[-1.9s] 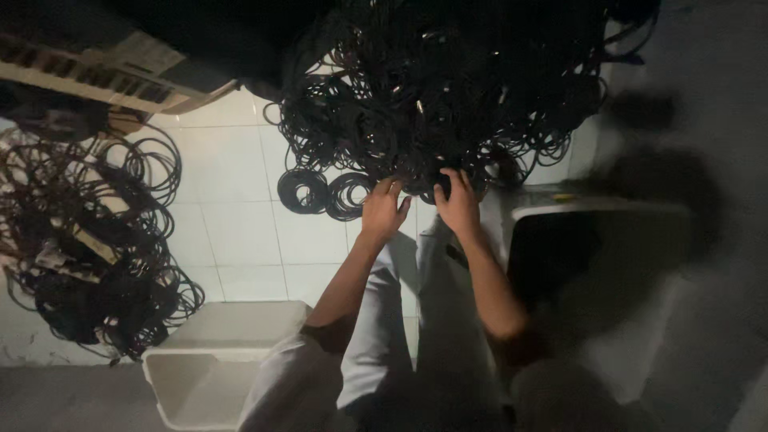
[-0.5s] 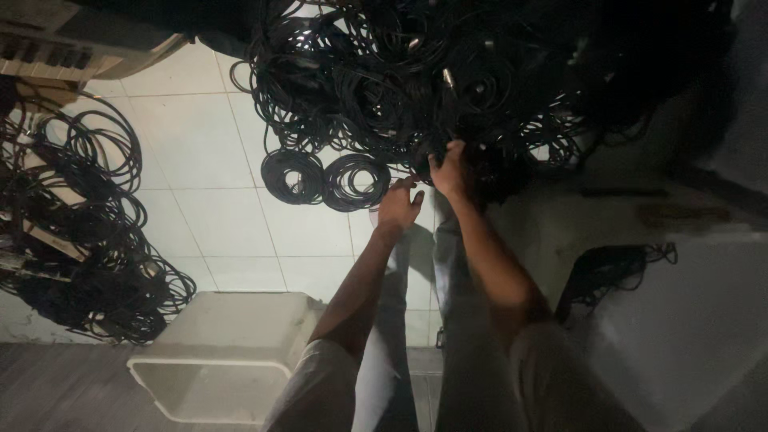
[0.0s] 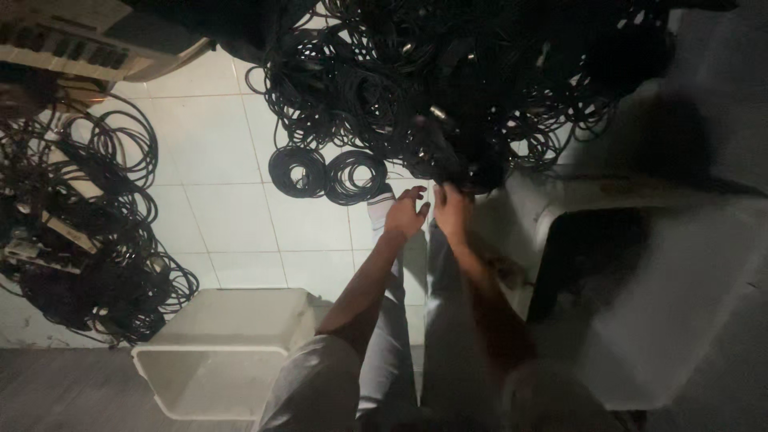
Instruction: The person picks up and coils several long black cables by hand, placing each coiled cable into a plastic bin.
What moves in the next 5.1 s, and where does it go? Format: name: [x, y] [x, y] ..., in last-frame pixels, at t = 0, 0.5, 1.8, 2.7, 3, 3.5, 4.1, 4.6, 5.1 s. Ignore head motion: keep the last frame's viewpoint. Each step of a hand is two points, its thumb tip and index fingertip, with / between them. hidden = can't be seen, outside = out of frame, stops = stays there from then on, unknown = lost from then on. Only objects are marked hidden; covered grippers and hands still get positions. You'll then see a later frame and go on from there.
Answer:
coiled black cable with silver connector: [461, 154] [440, 215] [512, 388] [471, 395] [465, 410] [422, 303] [397, 336] [384, 336] [366, 308]
left hand: [427, 205]/[423, 188] [422, 237]/[399, 203] [499, 384]/[440, 322] outside outside [323, 369]/[345, 327] [283, 330]/[329, 319] [342, 368]/[329, 323] [260, 336]/[280, 273]
right hand: [436, 186]/[440, 187] [424, 263]/[429, 255] outside [497, 430]/[505, 389] outside [468, 398]/[565, 298] outside outside/[410, 427] [444, 407]/[435, 367]

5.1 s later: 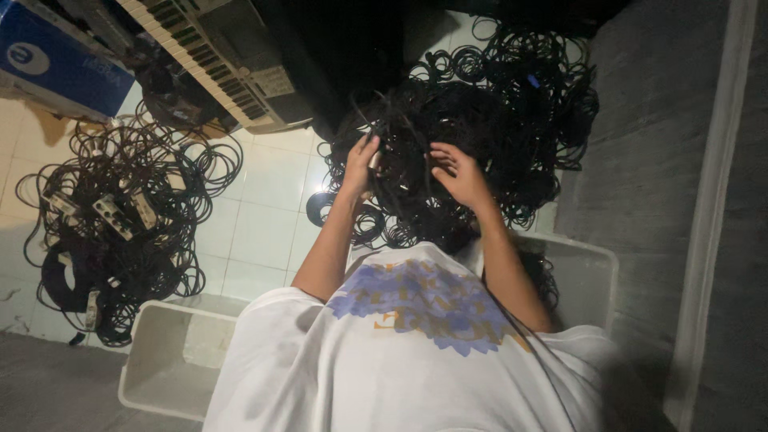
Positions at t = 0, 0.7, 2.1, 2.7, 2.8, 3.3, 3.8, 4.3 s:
coiled black cable with silver connector: [406, 156] [418, 151] [436, 141] [437, 145] [435, 149] [442, 148] [442, 139] [438, 153]
left hand: [376, 139]/[381, 136] [370, 150]/[390, 165] [399, 189]/[405, 175] [387, 164]/[387, 166] [387, 163]/[386, 164] [410, 171]/[407, 161] [440, 194]/[441, 186] [408, 179]/[400, 168]
right hand: [431, 171]/[432, 146] [436, 187]/[460, 123] [473, 143]/[472, 166] [470, 150]/[470, 169] [468, 153]/[469, 166] [467, 154]/[469, 157] [451, 159]/[457, 161] [439, 162]/[447, 160]

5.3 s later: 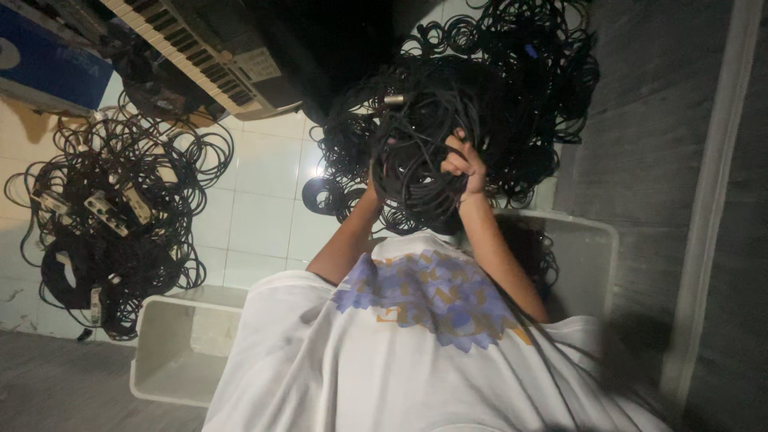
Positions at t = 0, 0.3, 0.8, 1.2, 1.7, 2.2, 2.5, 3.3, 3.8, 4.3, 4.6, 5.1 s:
coiled black cable with silver connector: [425, 149] [432, 139] [437, 136] [432, 127] [392, 114] [411, 130] [412, 152] [412, 165] [416, 151] [421, 133] [438, 119] [408, 189]
left hand: [388, 143]/[406, 136] [436, 182]/[439, 167] [385, 156]/[427, 154] [411, 141]/[405, 138] [396, 120]/[382, 115] [408, 165]/[409, 147] [412, 180]/[412, 169] [406, 168]/[408, 143] [383, 166]/[383, 147] [387, 174]/[404, 180] [417, 200]/[407, 214] [414, 174]/[401, 170]
right hand: [469, 144]/[465, 136] [467, 128]/[467, 124] [475, 132]/[474, 129] [435, 142]/[446, 140] [419, 153]/[408, 169] [409, 178]/[439, 103] [409, 175]/[421, 130] [421, 171]/[421, 162] [442, 143]/[442, 144] [447, 126]/[444, 132] [453, 113]/[449, 121] [420, 160]/[419, 171]

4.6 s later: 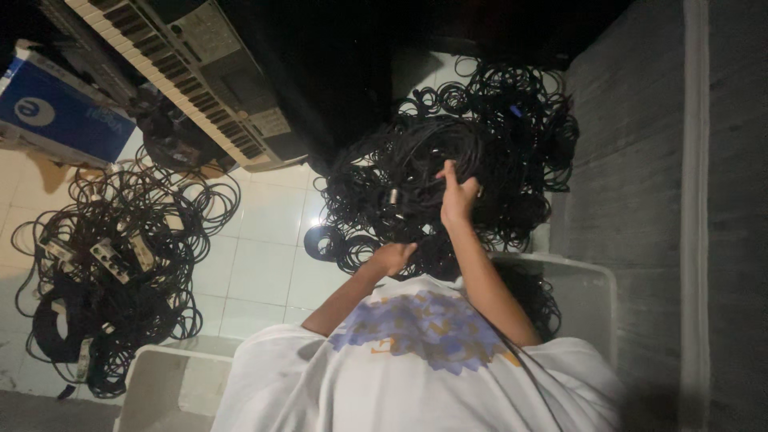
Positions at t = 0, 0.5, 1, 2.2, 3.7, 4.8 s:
coiled black cable with silver connector: [434, 168] [409, 232] [403, 239] [404, 210] [567, 369] [523, 414]
left hand: [417, 243]/[407, 257] [414, 217]/[402, 214] [388, 198]/[386, 206] [378, 197]/[378, 198] [588, 329]/[560, 332] [544, 394]/[549, 394]
right hand: [448, 163]/[445, 170] [419, 205]/[418, 216] [409, 225]/[414, 224] [436, 188]/[431, 200] [600, 406]/[579, 397] outside

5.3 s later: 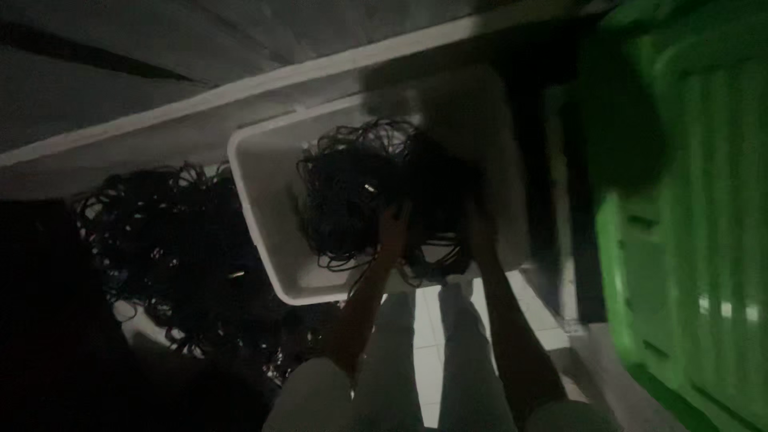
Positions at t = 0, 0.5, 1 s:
left hand: [408, 207]/[409, 209] [419, 203]/[405, 191] [432, 230]/[410, 197]
right hand: [469, 207]/[464, 210] [458, 202]/[466, 197] [443, 229]/[450, 217]

